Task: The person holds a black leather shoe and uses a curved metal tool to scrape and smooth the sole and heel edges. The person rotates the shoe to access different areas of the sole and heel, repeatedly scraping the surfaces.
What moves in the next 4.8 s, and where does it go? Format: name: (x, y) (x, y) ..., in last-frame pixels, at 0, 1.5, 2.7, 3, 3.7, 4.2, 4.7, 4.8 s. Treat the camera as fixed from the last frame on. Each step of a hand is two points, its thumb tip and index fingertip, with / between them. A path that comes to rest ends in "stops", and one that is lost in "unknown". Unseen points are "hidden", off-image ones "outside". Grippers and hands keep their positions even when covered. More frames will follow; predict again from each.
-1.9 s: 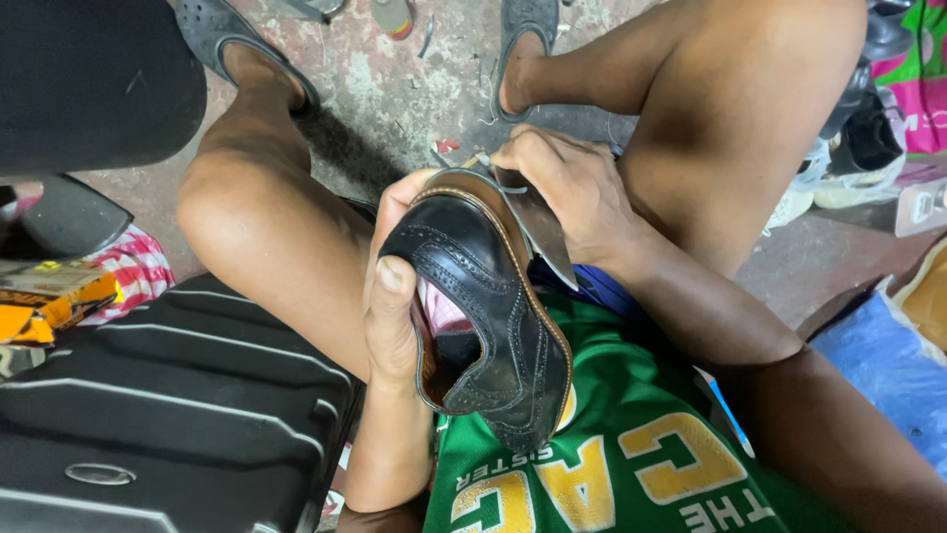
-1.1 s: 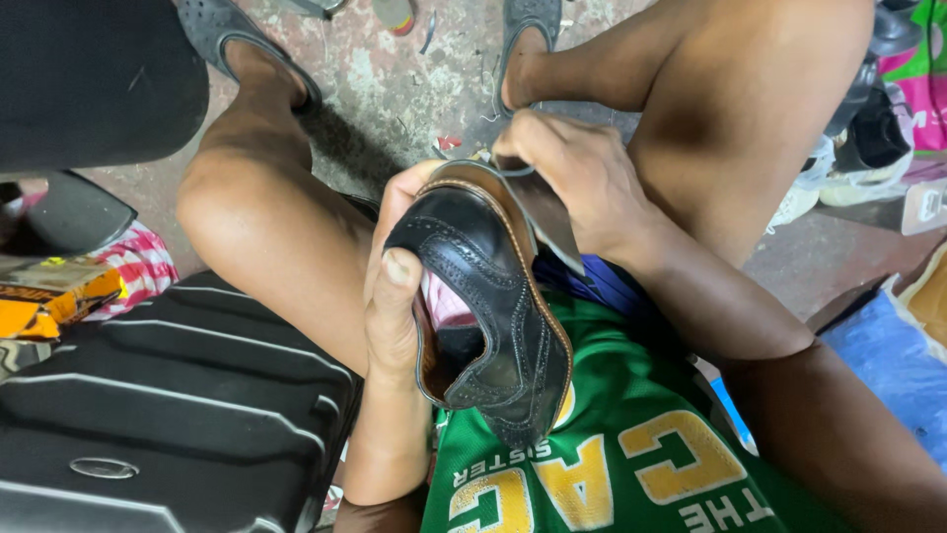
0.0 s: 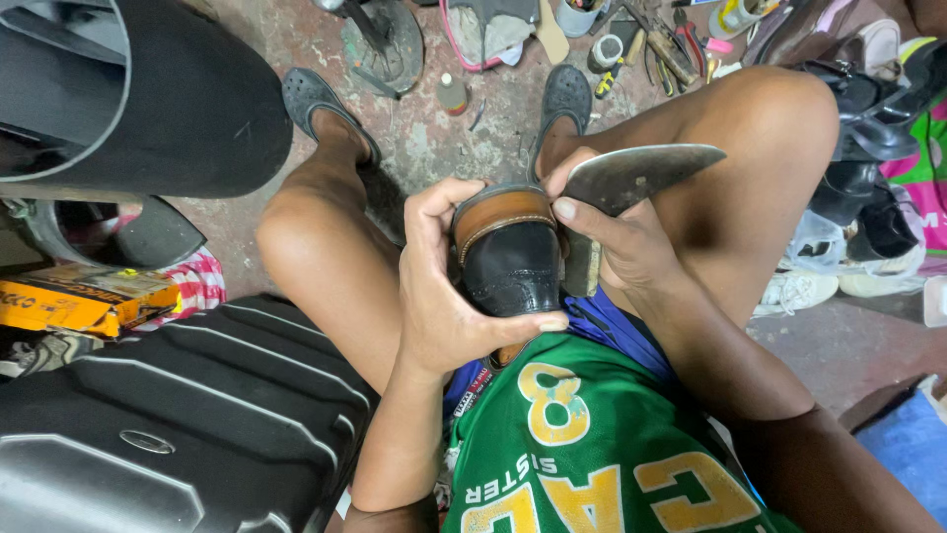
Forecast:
black leather shoe with pink insole: (506, 264) (464, 219) (491, 166) (473, 173) (506, 216) stops
curved metal cobbler's knife: (614, 181) (579, 206) (603, 212) (597, 210) (586, 221) (573, 220) (566, 217) (565, 217)
left hand: (568, 320)/(474, 194) (540, 303)/(566, 287) (540, 283)/(487, 215) (544, 284)/(482, 209) (489, 232)/(477, 210) (482, 240)/(468, 204) (473, 240)/(446, 222) (472, 240)/(447, 220)
right hand: (560, 211)/(558, 190) (562, 233)/(538, 216) (563, 245)/(563, 190) (573, 241)/(552, 193) (527, 254)/(528, 205) (515, 261)/(527, 186) (509, 264)/(521, 190) (509, 265)/(521, 192)

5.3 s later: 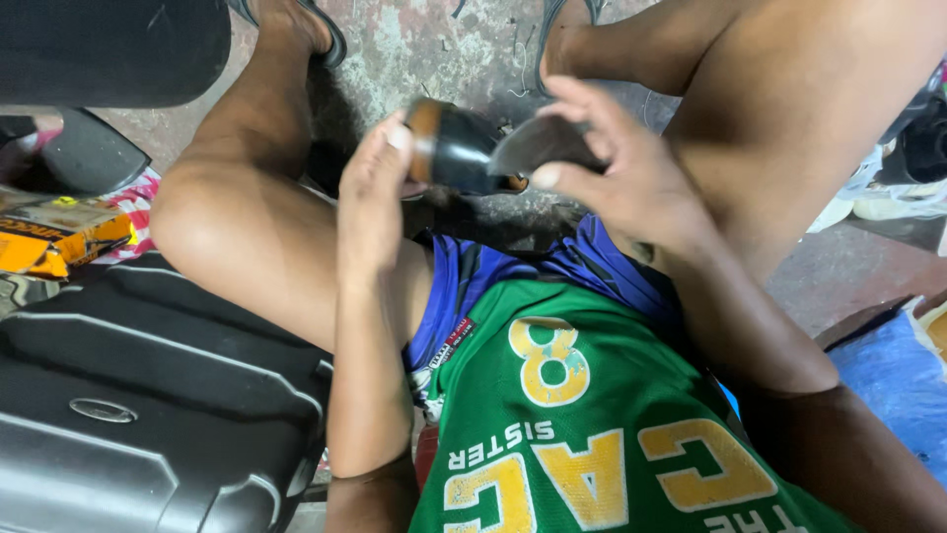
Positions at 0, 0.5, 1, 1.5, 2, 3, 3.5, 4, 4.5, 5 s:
black leather shoe with pink insole: (456, 151) (482, 131) (487, 162) (467, 133) stops
black leather shoe with tan insole: hidden hidden (343, 180) (343, 180) (343, 180) (308, 162) (250, 231) (468, 293) (488, 297) (468, 219)
curved metal cobbler's knife: (540, 145) (721, 54) outside outside (710, 83) (536, 48) (586, 139) (684, 235) (615, 190) (636, 135)
left hand: (401, 131)/(419, 113) (406, 65)/(442, 87) (463, 111)/(472, 139) outside/(349, 3) (225, 206)/(248, 206) (298, 168)/(290, 182) (132, 344)/(152, 326) (417, 399)/(441, 371) (413, 472)/(433, 194) (312, 182)/(340, 125)
right hand: (545, 180)/(550, 86) outside/(690, 1) outside outside (756, 33)/(663, 10) (512, 95)/(449, 42) (483, 238)/(418, 113) (605, 323)/(547, 175) (572, 264)/(518, 175) (661, 145)/(569, 100)

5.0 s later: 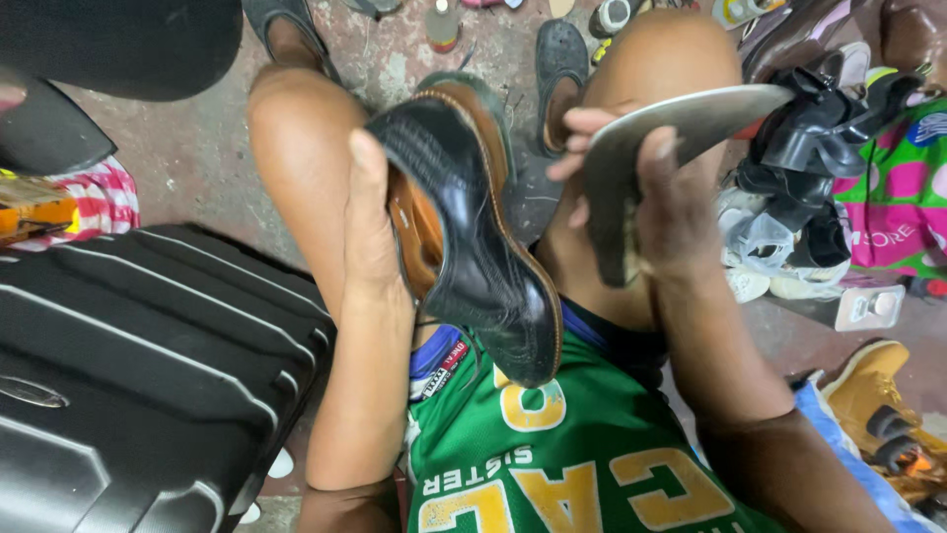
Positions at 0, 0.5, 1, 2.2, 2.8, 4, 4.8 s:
black leather shoe with tan insole: (466, 230) (494, 196) (468, 195) (497, 296) (512, 301) (499, 309) (476, 321)
curved metal cobbler's knife: (639, 136) (614, 93) (620, 120) (688, 158) (610, 147) (599, 154) (591, 181)
left hand: (354, 147)/(376, 117) (355, 73)/(404, 63) (339, 77)/(356, 42) (382, 158)/(500, 177) (432, 160)/(525, 176) (430, 168)/(531, 183) (404, 190)/(502, 198)
right hand: (663, 134)/(585, 112) (639, 101)/(616, 122) (645, 73)/(611, 97) (724, 122)/(700, 122) (616, 116)/(622, 128) (601, 127)/(627, 142) (589, 165)/(625, 166)

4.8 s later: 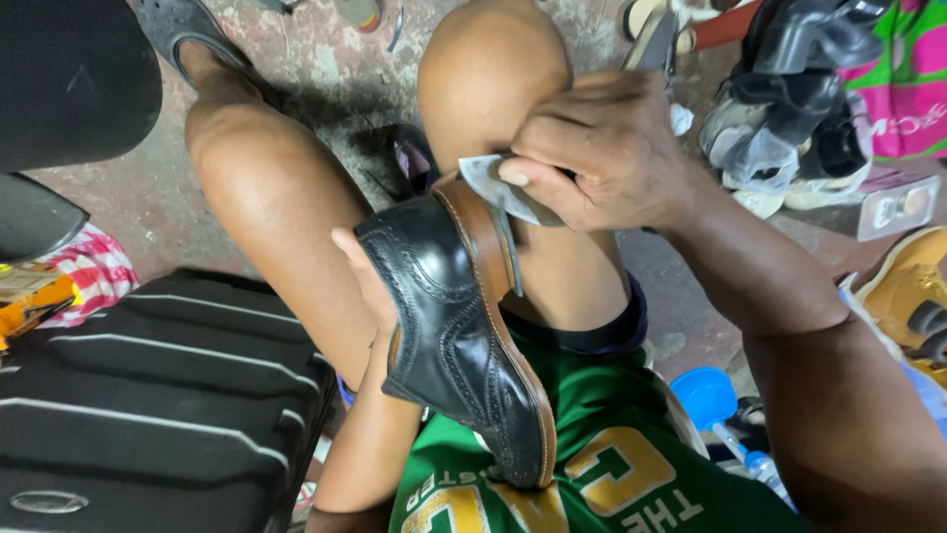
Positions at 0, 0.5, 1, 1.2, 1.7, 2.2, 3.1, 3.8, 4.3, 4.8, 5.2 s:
curved metal cobbler's knife: (507, 188) (501, 185) (518, 200) (522, 205) (532, 204) (515, 189) (532, 217) (536, 234) (538, 234) (525, 223) (526, 229)
left hand: (331, 225)/(440, 203) (337, 233)/(421, 226) (344, 230)/(448, 206) (345, 228)/(453, 207) (354, 217)/(460, 204) (362, 213)/(470, 203) (347, 223)/(455, 202) (340, 226)/(447, 215) (346, 229)/(444, 211) (353, 223)/(456, 203) (344, 225)/(453, 204)
right hand: (500, 172)/(542, 161) (493, 167)/(539, 151) (508, 179)/(541, 170) (514, 183)/(541, 173) (524, 182)/(544, 174) (510, 160)/(541, 169) (523, 197)/(552, 183) (534, 219)/(566, 205) (534, 219)/(567, 206) (526, 195)/(544, 190) (525, 204)/(545, 194)

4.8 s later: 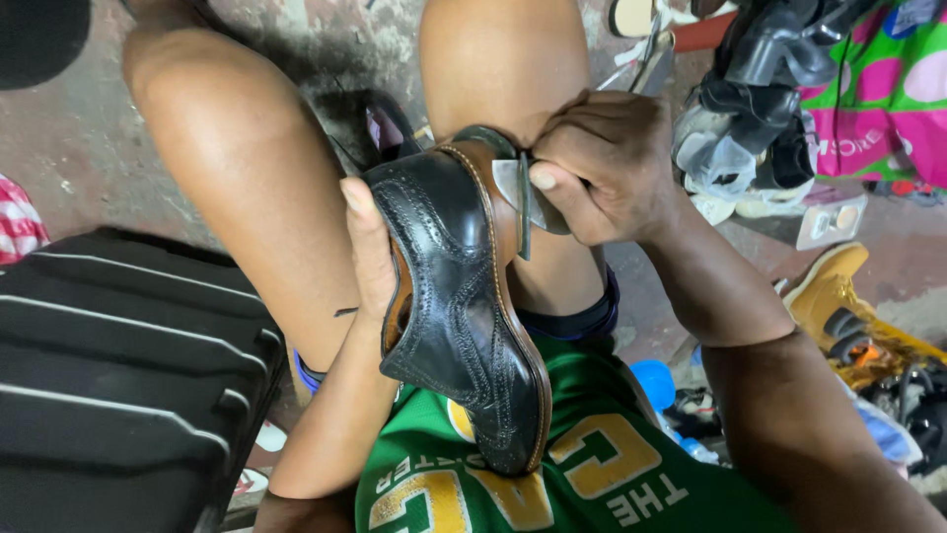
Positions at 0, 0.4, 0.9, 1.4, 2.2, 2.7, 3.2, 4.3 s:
curved metal cobbler's knife: (530, 197) (527, 204) (532, 216) (535, 224) (533, 213) (529, 223) (534, 234) (529, 218)
left hand: (340, 185)/(450, 174) (330, 187)/(447, 174) (325, 186)/(429, 187) (323, 185)/(432, 188) (342, 192)/(444, 169) (325, 183)/(432, 193) (322, 188)/(426, 194) (319, 188)/(430, 206)
right hand: (535, 166)/(550, 163) (530, 177)/(549, 169) (538, 196)/(561, 181) (539, 207)/(556, 193) (535, 187)/(557, 183) (533, 200)/(555, 189) (539, 216)/(563, 201) (537, 195)/(559, 188)

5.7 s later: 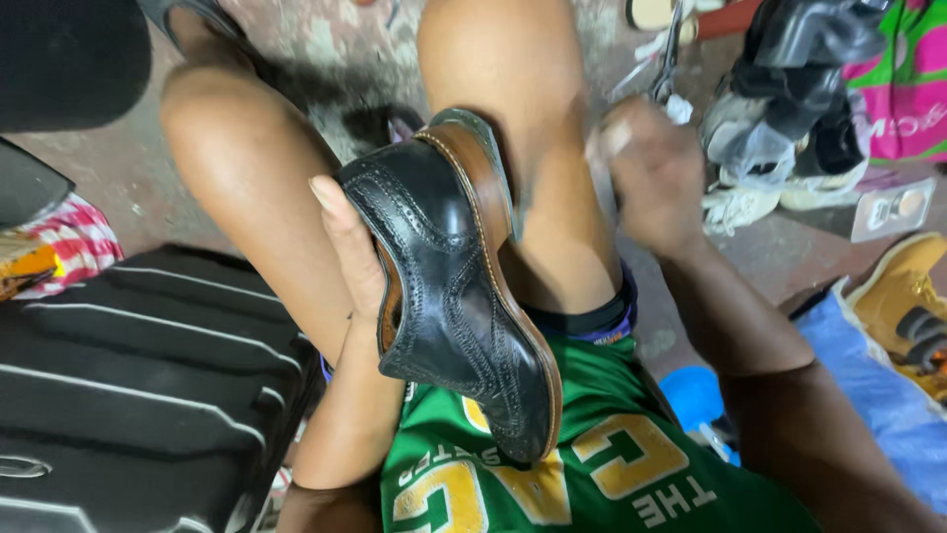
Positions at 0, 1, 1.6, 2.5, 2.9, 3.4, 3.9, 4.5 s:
black leather shoe with tan insole: (456, 281) (476, 245) (464, 257) (466, 252) (501, 242) (514, 231) (525, 233) (532, 236)
curved metal cobbler's knife: (601, 178) (611, 116) (606, 223) (613, 212) (583, 215) (578, 210) (577, 203) (580, 190)
left hand: (311, 186)/(411, 171) (360, 207)/(411, 86) (302, 166)/(410, 128) (386, 168)/(438, 101) (410, 141)/(480, 96) (443, 146)/(485, 100) (475, 159)/(497, 110) (490, 167)/(501, 111)
right hand: (604, 139)/(603, 162) (537, 173)/(579, 109) (596, 234)/(614, 185) (566, 147)/(555, 111) (558, 133)/(557, 117) (543, 137)/(551, 112) (542, 137)/(554, 98) (531, 125)/(549, 88)

